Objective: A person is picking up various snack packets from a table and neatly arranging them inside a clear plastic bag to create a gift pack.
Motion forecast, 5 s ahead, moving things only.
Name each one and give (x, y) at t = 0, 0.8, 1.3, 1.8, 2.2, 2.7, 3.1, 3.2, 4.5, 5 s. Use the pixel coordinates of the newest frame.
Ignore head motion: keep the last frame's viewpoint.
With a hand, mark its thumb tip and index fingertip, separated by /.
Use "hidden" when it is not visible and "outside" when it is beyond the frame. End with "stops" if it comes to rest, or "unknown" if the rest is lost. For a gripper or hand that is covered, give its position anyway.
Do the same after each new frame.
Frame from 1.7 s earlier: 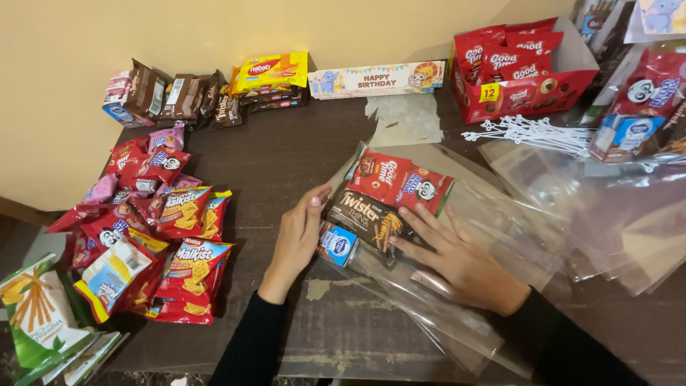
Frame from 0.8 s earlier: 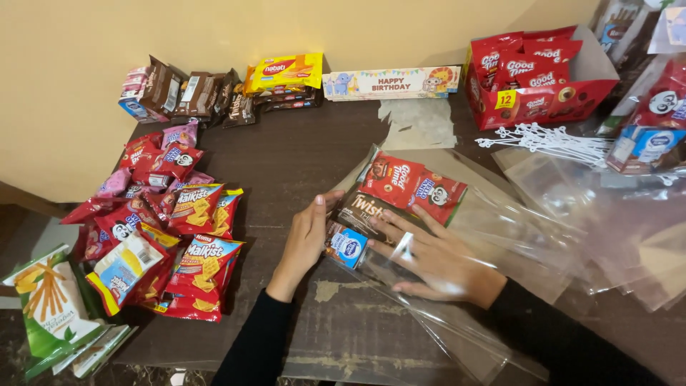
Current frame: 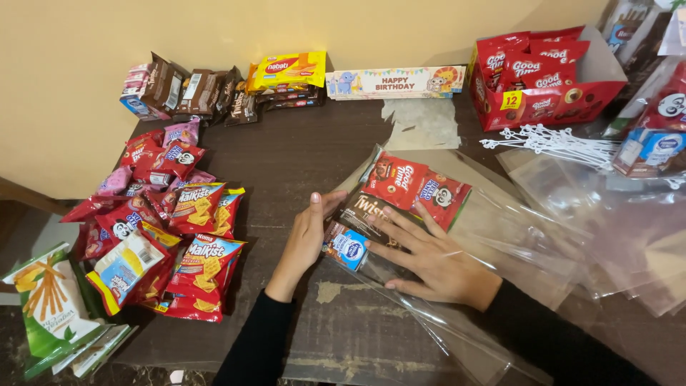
left hand: (311, 193)/(345, 193) (325, 195)/(349, 194) (340, 207)/(352, 193) (351, 214)/(357, 192) (353, 215)/(360, 191) (355, 216)/(362, 193) (354, 216)/(364, 193) (354, 216)/(364, 193) (353, 215)/(362, 189) (351, 213)/(358, 186)
right hand: (385, 288)/(366, 245) (385, 274)/(370, 235) (397, 277)/(398, 214) (392, 276)/(389, 218) (391, 274)/(391, 209) (391, 268)/(390, 206) (388, 260)/(386, 202) (387, 260)/(386, 201) (385, 256)/(381, 204) (379, 256)/(371, 206)

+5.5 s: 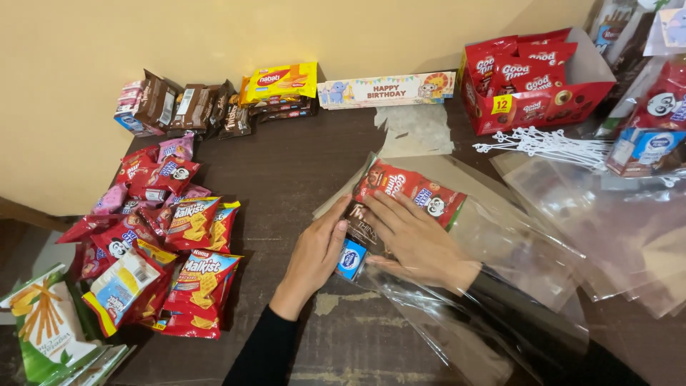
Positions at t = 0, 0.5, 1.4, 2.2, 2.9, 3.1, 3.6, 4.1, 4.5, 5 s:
dark brown Twister snack packet: (371, 228) (367, 225) (367, 227) (367, 228) (370, 230) (372, 231) (383, 234) stops
left hand: (343, 222)/(351, 195) (344, 221)/(351, 195) (344, 223)/(356, 197) (347, 225)/(355, 195) (347, 226)/(360, 202) (349, 228)/(364, 206) stops
right hand: (364, 262)/(361, 211) (358, 250)/(354, 212) (360, 248)/(354, 209) (358, 251)/(356, 209) (371, 262)/(369, 215) (371, 258)/(367, 213) (406, 266)/(397, 219) (416, 256)/(410, 210) (415, 263)/(409, 214) (401, 274)/(405, 230)

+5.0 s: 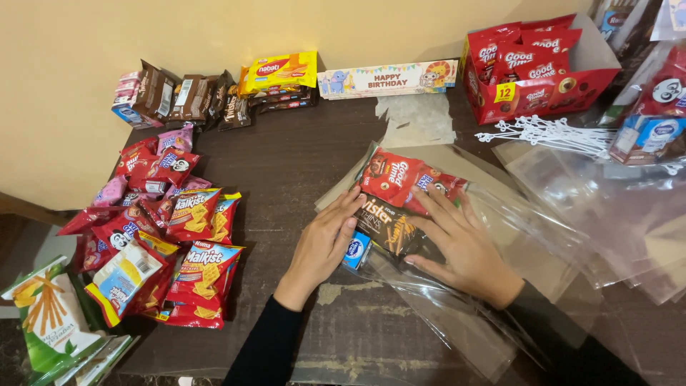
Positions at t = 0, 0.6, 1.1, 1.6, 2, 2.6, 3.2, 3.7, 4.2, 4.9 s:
left hand: (353, 219)/(366, 198) (353, 220)/(367, 198) (352, 220)/(367, 200) (353, 221)/(368, 201) (352, 221)/(367, 201) (353, 220)/(368, 201) (353, 220)/(368, 201) (354, 221)/(366, 198) (352, 220)/(364, 196) (345, 217)/(345, 186)
right hand: (403, 263)/(408, 220) (404, 262)/(404, 214) (415, 254)/(417, 201) (424, 241)/(419, 198) (421, 246)/(414, 202) (409, 251)/(400, 206) (412, 252)/(405, 205) (436, 260)/(435, 210) (432, 263)/(425, 213) (429, 264)/(405, 237)

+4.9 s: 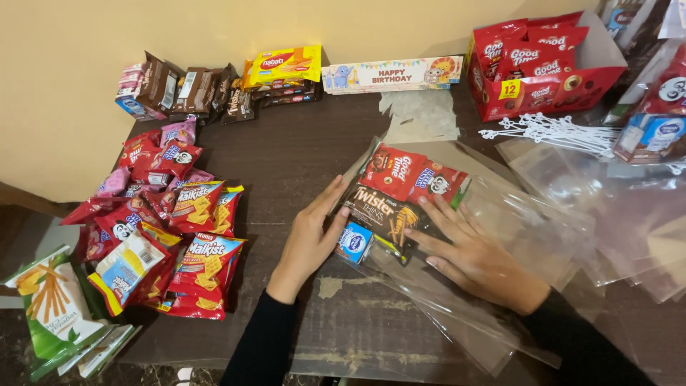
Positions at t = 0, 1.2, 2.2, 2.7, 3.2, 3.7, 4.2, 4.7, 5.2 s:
red and blue Malkist cracker packet: (206, 265) (206, 265) (206, 265) (206, 265) (206, 265) (206, 265) (206, 266) (213, 257) (335, 222)
dark brown Twister snack packet: (385, 213) (385, 235) stops
left hand: (347, 211)/(348, 181) (344, 212)/(340, 184) (336, 209)/(333, 182) (336, 209)/(335, 184) (337, 211)/(340, 186) (308, 215)/(309, 191) (243, 261)/(221, 229) (231, 240)/(218, 212) (315, 206)/(322, 173)
right hand: (430, 260)/(406, 233) (435, 260)/(420, 215) (447, 260)/(430, 213) (450, 251)/(443, 225) (435, 259)/(428, 222) (438, 258)/(429, 226) (438, 257)/(431, 223) (446, 259)/(438, 225) (501, 279)/(478, 235)

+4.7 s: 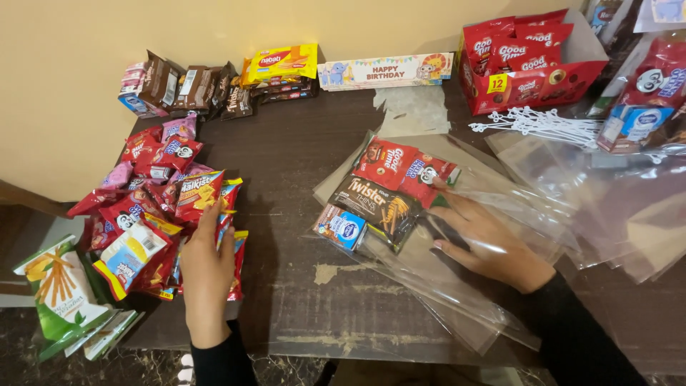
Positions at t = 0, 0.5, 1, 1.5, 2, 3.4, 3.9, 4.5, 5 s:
red and blue Malkist cracker packet: (212, 244) (327, 207) (381, 224) (381, 245) (413, 226) (409, 234) (406, 240) (409, 224) (407, 197)
left hand: (229, 229)/(217, 202) (309, 193)/(316, 162) (368, 200)/(382, 190) (393, 222)/(410, 213) (359, 211)/(398, 207) (390, 217)/(403, 211) (389, 218)/(398, 221) (413, 250)/(405, 208) (409, 256)/(412, 223)
right hand: (435, 246)/(428, 214) (487, 264)/(465, 222) (598, 288)/(580, 280) (421, 228)/(387, 209) (426, 203)/(421, 208) (402, 198)/(397, 200) (394, 206)/(401, 208) (406, 182)/(404, 187) (425, 156)/(415, 160)

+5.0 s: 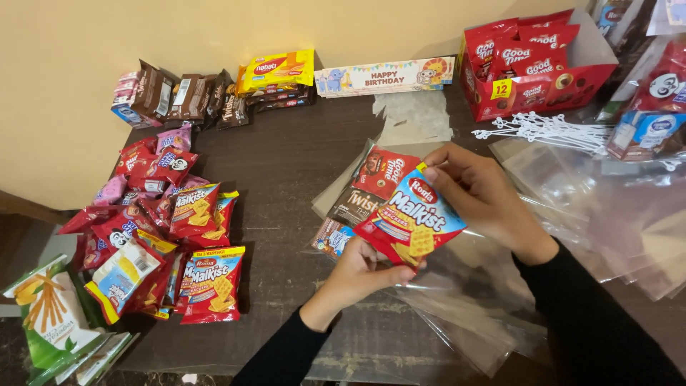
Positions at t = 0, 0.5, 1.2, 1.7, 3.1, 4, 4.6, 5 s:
red and blue Malkist cracker packet: (412, 218) (410, 217) (424, 232) (423, 239) (426, 234) (398, 206) (397, 203) (395, 200)
left hand: (414, 276)/(416, 239) (423, 270)/(424, 254) (399, 251)/(400, 217) (402, 246)/(404, 228) (390, 234)/(404, 223) (395, 258)/(386, 212) (412, 257)/(416, 245) (404, 258)/(409, 238)
right hand: (429, 172)/(418, 176) (432, 169)/(421, 173) (426, 189)/(419, 199) (424, 193)/(419, 203) (431, 185)/(424, 192) (437, 193)/(440, 203) (437, 191)/(452, 208) (444, 197)/(433, 186)

